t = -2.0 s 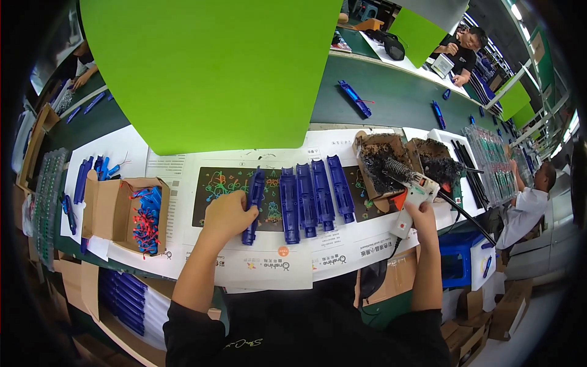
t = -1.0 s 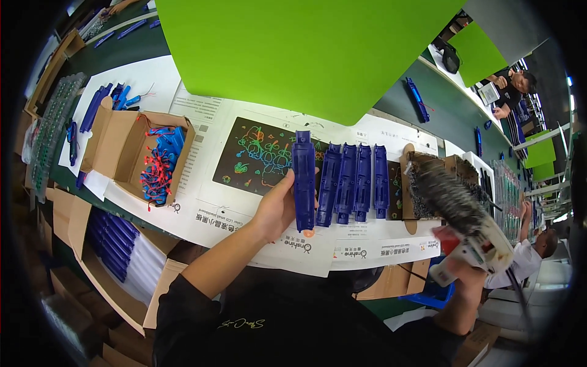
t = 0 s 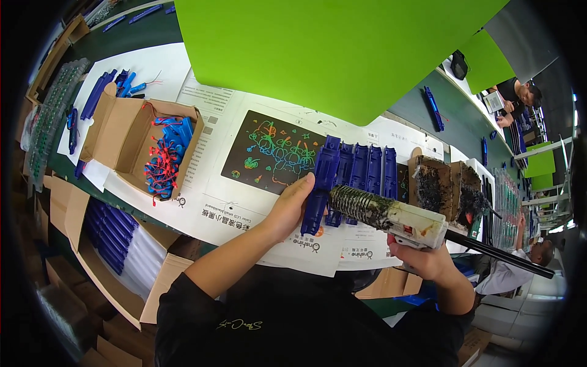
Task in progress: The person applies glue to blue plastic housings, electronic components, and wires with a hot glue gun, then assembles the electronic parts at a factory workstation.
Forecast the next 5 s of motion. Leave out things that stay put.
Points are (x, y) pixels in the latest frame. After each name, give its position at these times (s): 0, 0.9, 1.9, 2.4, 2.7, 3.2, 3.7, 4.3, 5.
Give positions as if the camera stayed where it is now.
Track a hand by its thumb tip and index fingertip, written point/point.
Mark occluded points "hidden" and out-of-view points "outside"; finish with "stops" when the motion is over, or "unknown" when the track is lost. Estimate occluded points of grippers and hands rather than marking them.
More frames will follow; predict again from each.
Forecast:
white hot glue gun: (411, 223) (415, 213) (462, 208) (456, 215) (459, 212) stops
blue plastic housing: (321, 185) (321, 188) (279, 192) (293, 200) (364, 249) (353, 243) (335, 228) (344, 232) (333, 252)
blue battery with wires: hidden hidden hidden hidden hidden hidden (311, 202) (308, 234) (354, 249)
left hand: (309, 172)/(328, 182) (314, 179)/(327, 188) (266, 176)/(297, 178) (278, 188)/(306, 194) (336, 232)/(343, 222) (159, 112)/(156, 106) (304, 203)/(303, 172) (312, 231)/(307, 211) (350, 253)/(361, 237)
right hand: (394, 250)/(392, 238) (398, 232)/(394, 213) (459, 212)/(447, 216) (468, 230)/(457, 244) (403, 222)/(367, 204) (392, 211)/(356, 210) (326, 233)/(334, 218) (344, 242)/(350, 232) (373, 222)/(354, 219)

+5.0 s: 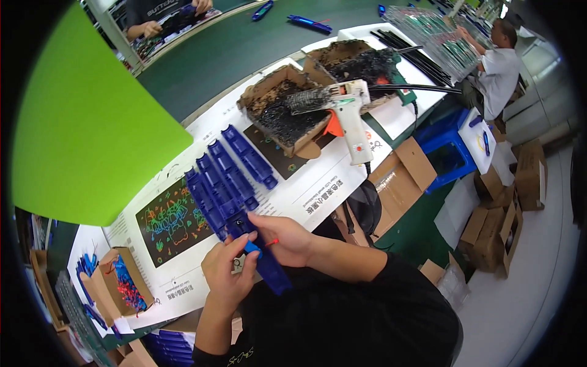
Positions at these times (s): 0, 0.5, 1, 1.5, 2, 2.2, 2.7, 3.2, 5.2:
white hot glue gun: (344, 97) (344, 97) (344, 97) (344, 97) (344, 97) (344, 97) (344, 97) (344, 97) (254, 197)
blue plastic housing: (259, 254) (261, 257) (270, 252) (270, 233) (227, 213) (210, 223) (221, 116) (221, 63) (221, 63)
blue plastic housing: (205, 204) (205, 204) (205, 204) (205, 204) (205, 204) (205, 204) (205, 204) (210, 206) (203, 224)
blue battery with wires: (251, 248) (254, 249) (261, 239) (268, 230) (238, 206) (221, 218) (230, 105) hidden (220, 60)
left hand: (256, 251)/(243, 236) (252, 253)/(245, 234) (250, 254)/(224, 222) (269, 260)/(246, 228) (209, 261)/(192, 236) (219, 235)/(189, 202) (189, 214)/(165, 196) (215, 203)/(204, 210) (186, 217)/(220, 208)
right hand: (250, 211)/(232, 224) (249, 225)/(230, 227) (242, 225)/(233, 227) (279, 201)/(248, 208) (229, 173)/(207, 190) (207, 187)/(192, 199) (200, 96)/(197, 98) (210, 45)/(213, 45) (281, 232)/(270, 217)

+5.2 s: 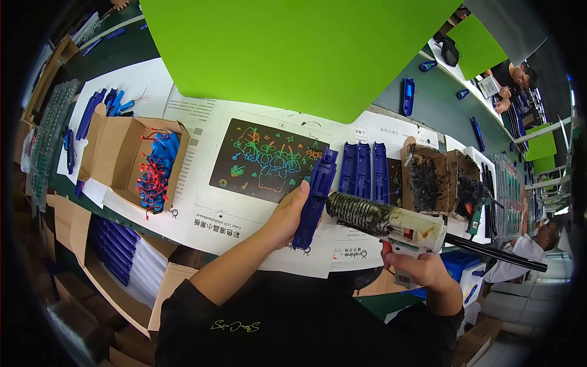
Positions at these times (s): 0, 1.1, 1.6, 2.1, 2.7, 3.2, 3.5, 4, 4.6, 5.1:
white hot glue gun: (411, 229) (402, 213) (449, 204) stops
blue plastic housing: (316, 197) (315, 201) (285, 196) (325, 233) (368, 238) (375, 238) (338, 257) (358, 248) (342, 239) (355, 222)
blue battery with wires: hidden hidden hidden hidden hidden hidden (173, 129) (192, 145) (255, 192) (328, 208)
left hand: (302, 177)/(327, 193) (301, 184)/(315, 198) (262, 177)/(291, 181) (310, 210)/(332, 219) (170, 133)/(159, 135) (194, 133)/(175, 131) (183, 128)/(167, 124) (169, 132)/(156, 134) (245, 187)/(253, 171) (304, 212)/(306, 180)
right hand: (391, 259)/(388, 243) (392, 241)/(386, 222) (446, 209)/(432, 209) (454, 237)/(431, 233) (402, 206)/(367, 208) (404, 204)/(372, 203) (372, 208)/(334, 215) (387, 210)/(353, 216) (347, 211)/(331, 205) (316, 229)/(327, 214)

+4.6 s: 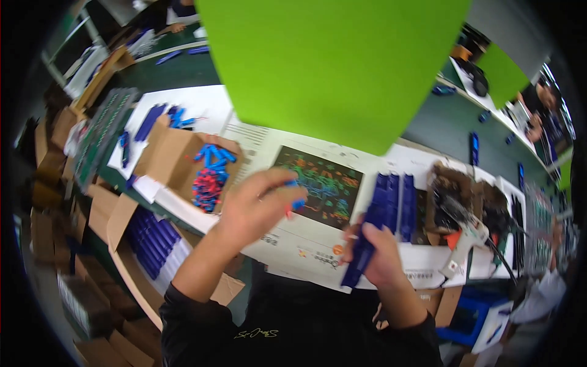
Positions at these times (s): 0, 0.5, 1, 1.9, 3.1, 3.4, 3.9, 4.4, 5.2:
white hot glue gun: (472, 232) (472, 232) (472, 232) (472, 232) (472, 232) (472, 232) (486, 225) (486, 251) (416, 255)
blue plastic housing: (363, 248) (380, 233) (382, 223) (358, 246) (436, 127) stops
blue plastic housing: (379, 197) (379, 197) (379, 197) (379, 197) (379, 197) (375, 207) (355, 219) (338, 219) (350, 217)
blue battery with wires: (295, 193) (355, 217) (333, 225) (358, 240) (436, 127) stops
left hand: (288, 196)/(295, 182) (334, 223)/(338, 195) (333, 234)/(328, 214) (348, 253)/(354, 231) (332, 213)/(336, 199) (365, 218)/(377, 221) (344, 231)/(355, 218) (344, 203)/(348, 208) (338, 195)/(354, 192)
right hand: (371, 226)/(359, 221) (343, 241)/(355, 229) (353, 240)/(364, 227) (367, 228)/(340, 228) (445, 95)/(438, 94) (467, 271)/(468, 273) (470, 246)/(474, 239) (460, 279)/(466, 245) (407, 285)/(404, 268)

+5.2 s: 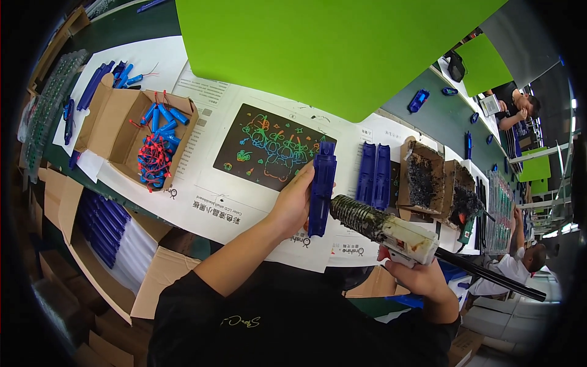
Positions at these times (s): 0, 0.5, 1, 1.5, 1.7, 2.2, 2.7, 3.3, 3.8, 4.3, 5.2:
white hot glue gun: (405, 239) (412, 226) (410, 226) (411, 212) (412, 212) (475, 213) (446, 209) (442, 200) (447, 203) stops
blue plastic housing: (321, 189) (322, 191) (323, 192) (324, 193) (321, 192) (225, 161) (312, 203) (301, 207) (328, 238) (341, 218) (377, 213)
blue battery with wires: hidden hidden hidden hidden hidden hidden hidden hidden hidden (140, 95) (326, 217)
left hand: (308, 165)/(325, 160) (314, 169)/(327, 158) (316, 170)/(328, 159) (317, 171)/(328, 164) (312, 172)/(321, 159) (191, 145)/(228, 134) (295, 173)/(317, 169) (288, 179)/(308, 174) (281, 177)/(282, 164) (138, 104)/(137, 94) (307, 221)/(307, 195)
right hand: (389, 265)/(385, 247) (392, 253)/(390, 240) (395, 254)/(393, 237) (394, 237)/(391, 219) (401, 239)/(395, 216) (464, 224)/(455, 210) (443, 210)/(429, 208) (444, 214)/(435, 219) (360, 212)/(315, 214) (360, 202)/(325, 206) (328, 217)/(352, 198)

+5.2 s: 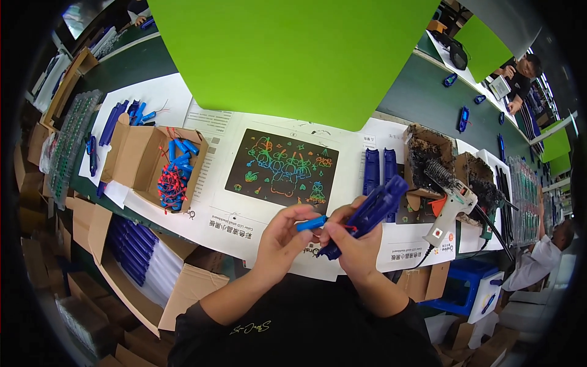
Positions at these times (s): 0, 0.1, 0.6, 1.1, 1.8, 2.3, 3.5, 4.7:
white hot glue gun: (460, 199) (460, 199) (460, 199) (460, 199) (460, 199) (460, 199) (460, 199) (494, 236)
blue plastic housing: (365, 217) (362, 226) (359, 226) (327, 221) (339, 228) (341, 224) (410, 89) (410, 89)
blue plastic housing: (371, 174) (371, 174) (371, 174) (371, 174) (371, 174) (371, 174) (376, 185) (345, 201)
blue battery with wires: (312, 224) (314, 223) (303, 225) (324, 211) (339, 222) (342, 223) (411, 86) (411, 86)
left hand: (309, 231)/(308, 207) (305, 224)/(311, 210) (303, 223)/(301, 197) (327, 225)/(321, 192) (329, 237)/(330, 208) (337, 220)/(331, 182) (370, 185)/(383, 185) (334, 178)/(353, 186)
right hand: (328, 226)/(350, 205) (318, 242)/(341, 219) (321, 247)/(339, 227) (345, 201)/(315, 199) (349, 220)/(319, 211) (360, 211)/(322, 212) (453, 246)/(452, 258) (475, 250)/(475, 222)

